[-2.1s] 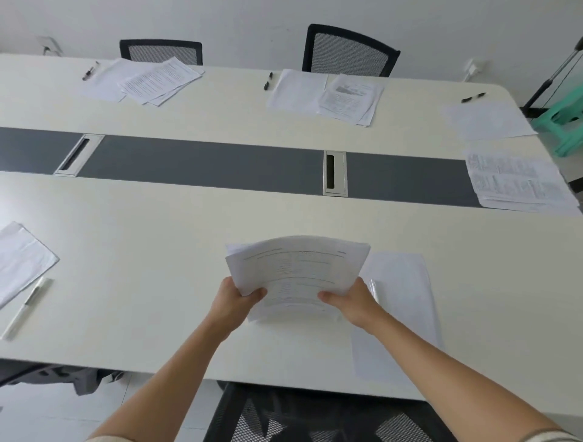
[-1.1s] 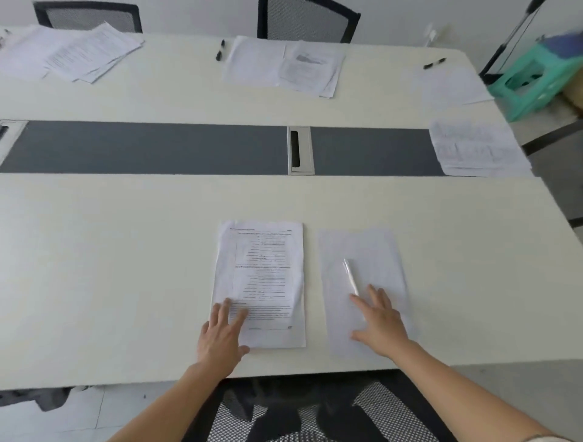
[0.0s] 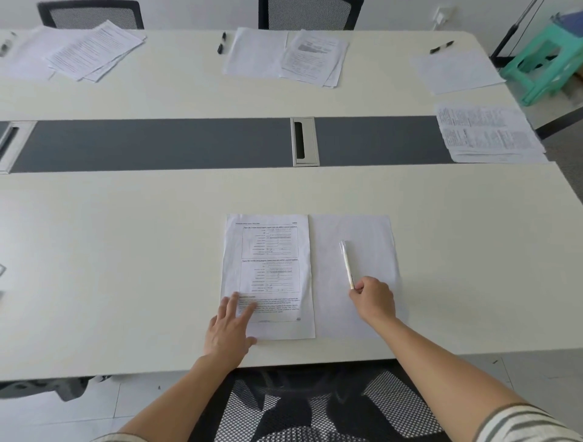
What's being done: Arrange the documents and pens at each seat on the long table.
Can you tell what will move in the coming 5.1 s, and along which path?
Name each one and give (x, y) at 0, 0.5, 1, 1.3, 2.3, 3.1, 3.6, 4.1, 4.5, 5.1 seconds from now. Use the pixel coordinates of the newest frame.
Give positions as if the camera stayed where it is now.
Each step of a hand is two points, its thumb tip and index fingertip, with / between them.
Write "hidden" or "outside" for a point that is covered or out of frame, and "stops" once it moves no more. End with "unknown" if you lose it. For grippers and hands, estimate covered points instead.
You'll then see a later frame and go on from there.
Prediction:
white pen: (347, 266) (347, 273) (348, 287) (348, 287) hidden hidden hidden hidden hidden hidden
left hand: (257, 334)/(256, 296) (256, 323)/(255, 301) outside outside outside outside outside outside outside outside
right hand: (355, 291)/(358, 295) (353, 302)/(354, 298) (342, 432)/(339, 430) outside outside outside outside outside outside outside

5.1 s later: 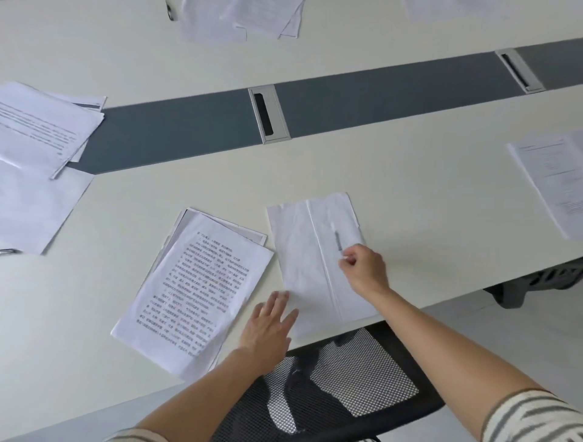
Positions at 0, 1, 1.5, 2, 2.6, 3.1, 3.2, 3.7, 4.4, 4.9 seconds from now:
stack of pages with dense text: (194, 292) (192, 297) (165, 269) (197, 265) (233, 286) (230, 278) (230, 276) (228, 280) stops
white pen with gray grip: (338, 241) (320, 251) stops
left hand: (290, 333)/(297, 302) (180, 344)/(179, 307) (127, 296)/(93, 260) (150, 292)/(146, 271) (195, 328)/(189, 301) (229, 337)/(224, 295) (230, 335)/(224, 293) (230, 333)/(225, 291) outside outside
right hand: (345, 260)/(345, 255) (228, 291)/(231, 295) (185, 268)/(175, 265) (214, 283)/(212, 262) (257, 270)/(274, 276) (313, 296)/(319, 259) (312, 294)/(318, 257) (313, 296)/(318, 258) (264, 396)/(259, 389) outside

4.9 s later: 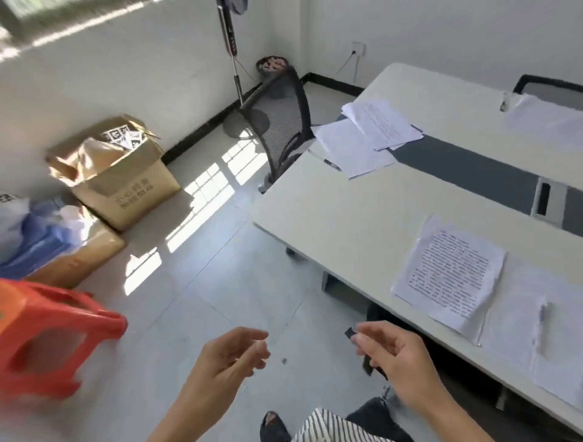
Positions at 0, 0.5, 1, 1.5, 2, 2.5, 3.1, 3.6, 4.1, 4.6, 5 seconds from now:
stack of pages with a few lengthwise text lines: (381, 124) (381, 124) (381, 124) (381, 124) (381, 124) (381, 124) (381, 124) (381, 124) (379, 123) (370, 118) (406, 78)
blank white sheet: (351, 149) (351, 149) (351, 149) (351, 149) (351, 149) (351, 149) (351, 149) (351, 149) (359, 135) (362, 109) (362, 109)
left hand: (268, 345)/(271, 340) (122, 295)/(130, 295) (115, 159)/(120, 158) (140, 69)/(145, 74) (206, 16)/(214, 28) (263, 14)/(264, 20) (316, 26)/(319, 26) (357, 65)/(359, 68) (369, 100)/(380, 106) (357, 96)/(368, 102) (403, 51)/(425, 51)
right hand: (357, 340)/(353, 333) (220, 274)/(217, 267) (187, 138)/(184, 133) (198, 90)/(200, 87) (247, 49)/(250, 48) (285, 43)/(287, 41) (303, 53)/(307, 51) (338, 89)/(341, 93) (343, 122)/(350, 130) (372, 103)/(370, 110) (393, 51)/(399, 49)

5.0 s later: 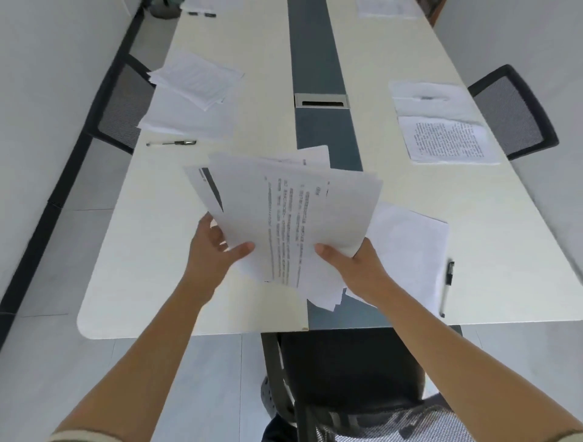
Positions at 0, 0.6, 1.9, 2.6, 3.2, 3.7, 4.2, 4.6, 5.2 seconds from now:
stack of pages with a few lengthwise text lines: (290, 228) (295, 245) (301, 260) stops
blank white sheet: (405, 258) (405, 258) (385, 260) stops
clear pen with black cap: (446, 287) (446, 287) (446, 287) (450, 279) (383, 267) (384, 272) stops
left hand: (253, 246)/(227, 213) (260, 256)/(260, 249) (296, 312)/(288, 281) (295, 313)/(288, 281) (295, 313)/(289, 282) (285, 349)/(288, 337) outside outside outside
right hand: (317, 243)/(316, 229) (333, 258)/(335, 267) (378, 301)/(386, 273) (450, 298)/(445, 296) (387, 281)/(391, 280) (377, 344)/(375, 339) outside outside outside

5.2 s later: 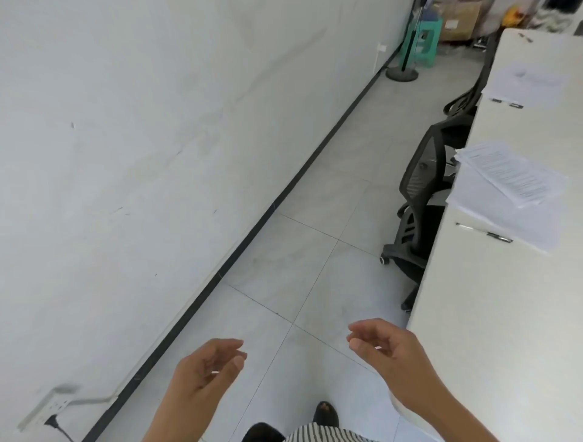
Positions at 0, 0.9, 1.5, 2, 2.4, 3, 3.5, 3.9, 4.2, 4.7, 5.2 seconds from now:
stack of pages with printed paragraphs: (510, 173) (510, 173) (510, 173) (510, 173) (510, 173) (500, 174) (503, 166) (503, 158) (557, 123) (543, 141) (503, 172)
blank white sheet: (503, 211) (503, 211) (503, 211) (503, 211) (503, 211) (511, 196) (522, 178) stops
left hand: (249, 365)/(246, 353) (332, 130)/(336, 128) (393, 82)/(395, 87) (453, 69)/(455, 77) (478, 95)/(482, 96) (482, 149)/(503, 154) (481, 144)/(499, 147) (479, 136)/(498, 139) (556, 92)/(571, 95) (552, 106)/(560, 105) (489, 136)/(499, 142)
right hand: (352, 346)/(349, 336) (381, 172)/(382, 167) (434, 121)/(437, 117) (446, 124)/(451, 121) (479, 131)/(484, 128) (474, 174)/(493, 187) (498, 164)/(508, 179) (517, 144)/(516, 151) (553, 109)/(555, 113) (547, 132)/(533, 143) (516, 169)/(510, 178)

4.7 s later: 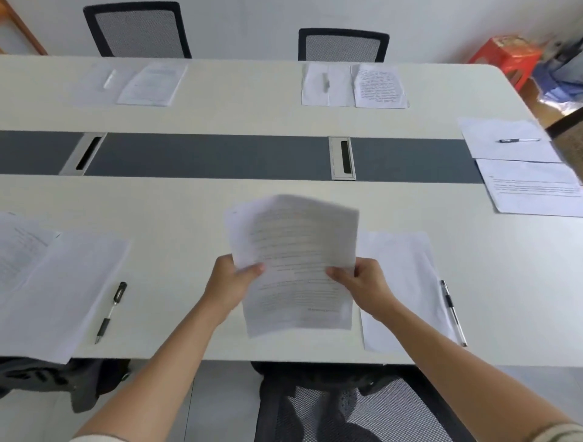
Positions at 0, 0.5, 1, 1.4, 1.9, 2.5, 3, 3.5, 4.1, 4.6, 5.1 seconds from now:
stack of pages with printed paragraphs: (294, 264) (304, 294) (304, 287) (303, 288) (303, 288) (303, 288) (303, 288) (303, 288) (303, 288) hidden hidden
clear pen with black cap and grip: (453, 312) (453, 312) (453, 312) (453, 312) (434, 287) (389, 291) (391, 291) (391, 291) hidden hidden hidden
left hand: (263, 265)/(265, 256) (274, 334)/(270, 314) (293, 336)/(288, 302) (293, 337)/(288, 301) (292, 337)/(287, 302) (291, 339)/(286, 303) (293, 334)/(291, 321) outside outside outside outside
right hand: (327, 269)/(337, 282) (331, 286)/(338, 290) (373, 333)/(380, 299) (383, 320)/(394, 295) (437, 303)/(439, 303) (390, 306)/(394, 308) (382, 312)/(382, 309) outside outside outside outside

